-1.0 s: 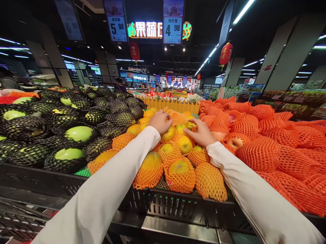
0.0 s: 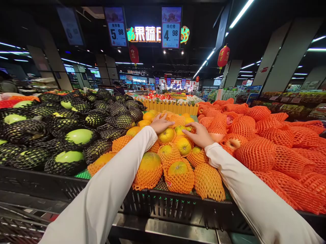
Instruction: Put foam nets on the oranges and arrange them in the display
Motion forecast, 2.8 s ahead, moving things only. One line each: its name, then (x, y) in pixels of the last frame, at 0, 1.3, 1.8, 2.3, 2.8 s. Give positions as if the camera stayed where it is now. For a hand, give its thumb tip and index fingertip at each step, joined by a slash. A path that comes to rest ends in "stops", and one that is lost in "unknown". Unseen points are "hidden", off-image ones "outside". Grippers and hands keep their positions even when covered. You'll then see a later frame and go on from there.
orange foam net: (177, 120) (180, 124) (181, 126) (187, 122) (191, 120)
left hand: (175, 123)/(172, 124) (186, 128)/(183, 122) (186, 131)/(186, 123) (179, 128)/(181, 125) (178, 137)/(179, 132)
right hand: (183, 130)/(184, 127) (182, 126)/(185, 125) (180, 128)/(182, 128) (193, 120)/(198, 124) (195, 118)/(197, 116)

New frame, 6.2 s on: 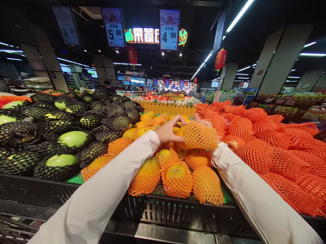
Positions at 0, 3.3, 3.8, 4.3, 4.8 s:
orange foam net: (200, 136) (176, 124) (178, 124) (183, 121) (179, 123)
orange: (182, 137) (179, 135) (179, 134) (187, 126) (180, 128)
right hand: (193, 116)/(190, 128) (184, 123)/(187, 125) (174, 145)/(180, 122) (180, 128)/(191, 121) (181, 125)/(185, 122)

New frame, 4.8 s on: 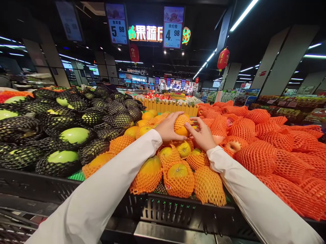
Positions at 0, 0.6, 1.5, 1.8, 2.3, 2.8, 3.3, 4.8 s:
orange foam net: (181, 122) (181, 123) (181, 124) (181, 124) (182, 124) (183, 125) (183, 128) (183, 131)
orange foam net: (159, 120) (159, 120) (159, 120) (159, 120) (159, 120) (159, 120) (159, 120) (168, 119)
left hand: (186, 139)/(186, 113) (187, 141)/(183, 111) (186, 141)/(184, 109) (186, 142)/(184, 107) (186, 142)/(186, 107) (187, 140)/(181, 106) (185, 145)/(189, 108) (170, 120)/(170, 116)
right hand: (184, 125)/(187, 122) (189, 122)/(190, 124) (190, 123)/(185, 120) (191, 130)/(185, 121) (193, 126)/(188, 124) (191, 123)/(197, 133) (178, 135)/(184, 122) (193, 127)/(199, 117)

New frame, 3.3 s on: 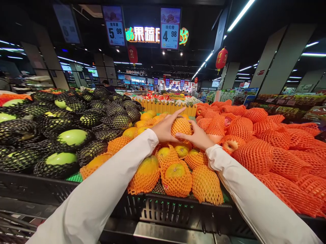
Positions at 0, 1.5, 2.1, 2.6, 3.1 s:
orange foam net: (158, 119) (166, 119) (165, 109) (183, 125) (196, 121)
left hand: (183, 145)/(186, 107) (168, 120)/(168, 116) (167, 113)/(168, 115) (182, 129)/(185, 130) (188, 135)/(189, 138)
right hand: (176, 135)/(182, 122) (191, 126)/(197, 116) (189, 125)/(193, 119) (188, 126)/(188, 126) (200, 117)/(192, 120)

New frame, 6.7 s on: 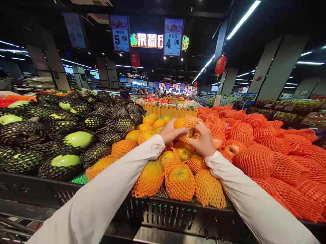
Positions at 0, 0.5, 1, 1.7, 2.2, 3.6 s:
orange foam net: (192, 123) (179, 127) (188, 128) (185, 129) (180, 130) hidden
orange: (180, 125) (182, 122) (188, 125) (184, 127) (180, 130) hidden
left hand: (189, 130)/(183, 124) (175, 110)/(183, 121) (179, 114)/(187, 121) unknown
right hand: (183, 134)/(184, 127) (187, 129)/(193, 119) (176, 140)/(186, 120) (180, 138)/(192, 118) (178, 141)/(186, 120) unknown

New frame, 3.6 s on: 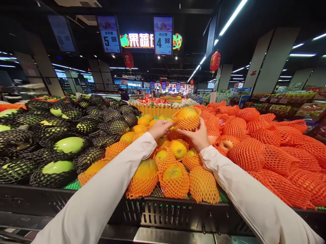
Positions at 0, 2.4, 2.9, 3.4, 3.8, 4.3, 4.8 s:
orange: hidden hidden (157, 132) (157, 131) (147, 110) (179, 132) (176, 135)

